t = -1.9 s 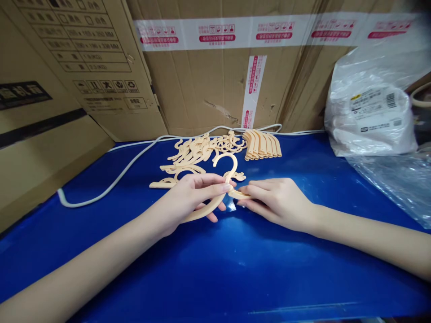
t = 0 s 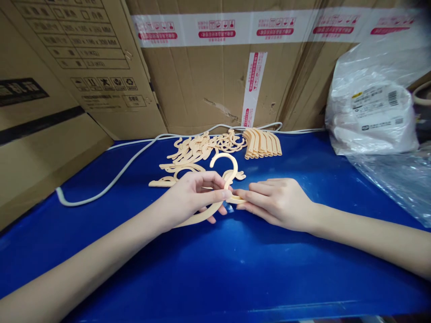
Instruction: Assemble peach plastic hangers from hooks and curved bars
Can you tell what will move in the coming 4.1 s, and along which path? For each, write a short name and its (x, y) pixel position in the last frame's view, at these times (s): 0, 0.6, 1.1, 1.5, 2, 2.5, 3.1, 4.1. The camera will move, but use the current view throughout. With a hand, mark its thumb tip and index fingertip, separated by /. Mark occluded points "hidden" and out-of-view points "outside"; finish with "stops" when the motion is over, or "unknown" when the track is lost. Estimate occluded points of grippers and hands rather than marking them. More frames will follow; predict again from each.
peach curved hanger bar: (237, 199) (237, 200) (239, 203) (239, 203) (236, 199) (236, 197) (247, 191) (244, 165)
left hand: (240, 198)/(227, 197) (235, 195)/(235, 195) (238, 203)/(232, 203) (239, 203)/(230, 204) (233, 195)/(227, 200) (229, 190)/(226, 201) (225, 199)/(220, 195) (232, 203)/(227, 193)
right hand: (240, 206)/(237, 196) (241, 206)/(237, 196) (242, 206)/(239, 196) (241, 208)/(237, 195) (241, 205)/(237, 195) (239, 203)/(241, 201) (235, 203)/(250, 192) (244, 196)/(238, 190)

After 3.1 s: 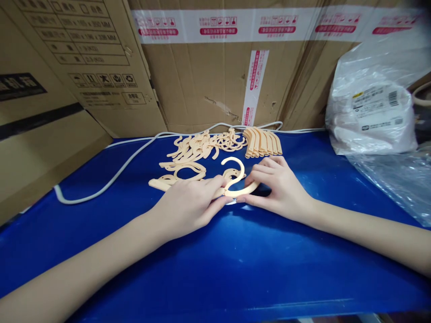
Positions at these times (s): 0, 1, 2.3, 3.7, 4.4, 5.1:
peach hanger hook with attached curved bar: (228, 186) (233, 191) (270, 192) (260, 194) (255, 175) (262, 173)
peach curved hanger bar: (249, 189) (246, 163) (248, 159) (242, 168) (257, 157) (265, 153)
small peach plastic hook: (230, 173) (230, 173) (230, 173) (225, 183) (222, 185) (228, 193)
left hand: (227, 197)/(221, 194) (234, 201)/(228, 191) (233, 204)/(231, 202) (226, 193)/(227, 184) (206, 178)/(225, 167) (239, 199)/(217, 203)
right hand: (236, 202)/(251, 190) (246, 195)/(240, 188) (260, 168)/(258, 168) (246, 208)/(247, 188) (247, 196)/(249, 194) (251, 195)/(240, 182)

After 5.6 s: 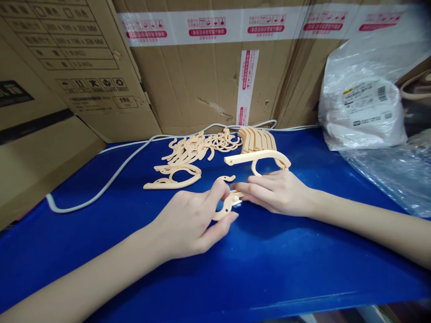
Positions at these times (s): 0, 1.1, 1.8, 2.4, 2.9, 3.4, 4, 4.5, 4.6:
peach hanger hook with attached curved bar: (257, 174) (250, 177) (247, 180) stops
peach curved hanger bar: (259, 154) (252, 160) (249, 164) (251, 163) (248, 168) stops
small peach plastic hook: (226, 208) (223, 200) (222, 200) (224, 198) (221, 200) stops
left hand: (231, 213)/(226, 204) (232, 206)/(221, 199) (228, 203)/(221, 192) (228, 198)/(219, 198) (231, 201)/(214, 200) (230, 202)/(213, 202) (231, 202)/(222, 193) (231, 204)/(219, 199) (231, 204)/(219, 198)
right hand: (244, 198)/(236, 188) (244, 203)/(233, 194) (241, 205)/(232, 194) (241, 203)/(233, 196) (241, 203)/(232, 200) stops

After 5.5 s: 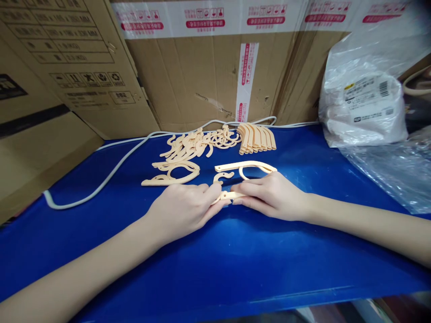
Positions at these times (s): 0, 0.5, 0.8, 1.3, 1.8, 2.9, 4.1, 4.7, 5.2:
peach hanger hook with attached curved bar: (244, 177) (244, 178) (243, 178) (243, 178) (244, 175) (254, 196) (258, 208) stops
peach curved hanger bar: (246, 163) (246, 165) (244, 165) (245, 165) (245, 161) (231, 168) (230, 162) stops
small peach plastic hook: (217, 199) (214, 203) (213, 204) (215, 202) hidden (213, 187) (190, 188) (203, 172) (205, 180)
left hand: (227, 200)/(206, 204) (225, 200)/(205, 206) (223, 200)/(203, 205) (223, 201)/(213, 205) (221, 197)/(213, 200) (218, 213)/(216, 214) (239, 226)/(222, 232) (232, 212)/(223, 215) (238, 222)/(219, 216)
right hand: (238, 201)/(230, 196) (238, 202)/(229, 198) (237, 202)/(227, 199) (235, 202)/(230, 198) (235, 200)/(229, 195) (240, 170)/(238, 179) (240, 175)/(236, 178) (240, 171)/(238, 183) (239, 170)/(239, 181)

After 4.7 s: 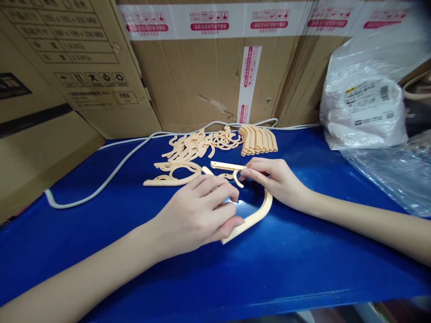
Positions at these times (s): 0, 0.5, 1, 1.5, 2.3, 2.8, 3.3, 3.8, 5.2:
peach hanger hook with attached curved bar: (263, 209) (264, 209) (263, 208) (260, 206) (254, 196) (250, 197) (250, 203) (250, 208) (250, 210)
peach curved hanger bar: (233, 166) (233, 166) (233, 166) (232, 166) (231, 156) (230, 159) (226, 170) (230, 181) (226, 182)
small peach plastic hook: (208, 172) (209, 180) (210, 181) (218, 173) (238, 181) hidden hidden hidden hidden
left hand: (236, 212)/(227, 216) (243, 223)/(223, 217) (245, 241)/(220, 226) (238, 229)/(222, 225) (229, 219)/(237, 224) (228, 218)/(234, 223) (233, 211)/(229, 209) (232, 209)/(230, 202) (234, 215)/(230, 212)
right hand: (244, 172)/(242, 184) (243, 171)/(242, 182) (243, 172)/(241, 182) (242, 175)/(242, 183) (244, 172)/(239, 175) (243, 181)/(235, 179) (243, 186)/(234, 188) (242, 192)/(235, 197) (241, 196)/(237, 200)

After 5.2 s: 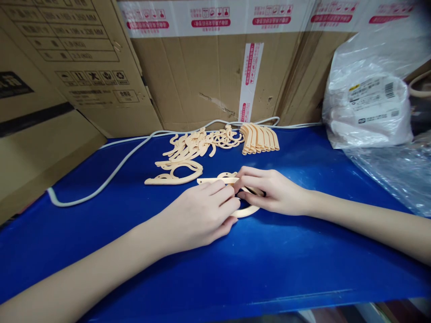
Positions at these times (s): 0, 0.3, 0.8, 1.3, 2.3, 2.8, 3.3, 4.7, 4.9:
left hand: (235, 214)/(231, 211) (235, 214)/(231, 212) (234, 215)/(231, 213) (235, 215)/(231, 213) (236, 215)/(232, 213) (235, 215)/(231, 214) (236, 216)/(232, 213) (226, 191)/(225, 190) (228, 196)/(228, 182)
right hand: (242, 194)/(238, 198) (242, 194)/(238, 198) (242, 195)/(240, 198) (241, 194)/(235, 196) (242, 194)/(236, 196) (242, 195)/(236, 196) (241, 195)/(236, 197) (245, 191)/(231, 192) (246, 189)/(230, 188)

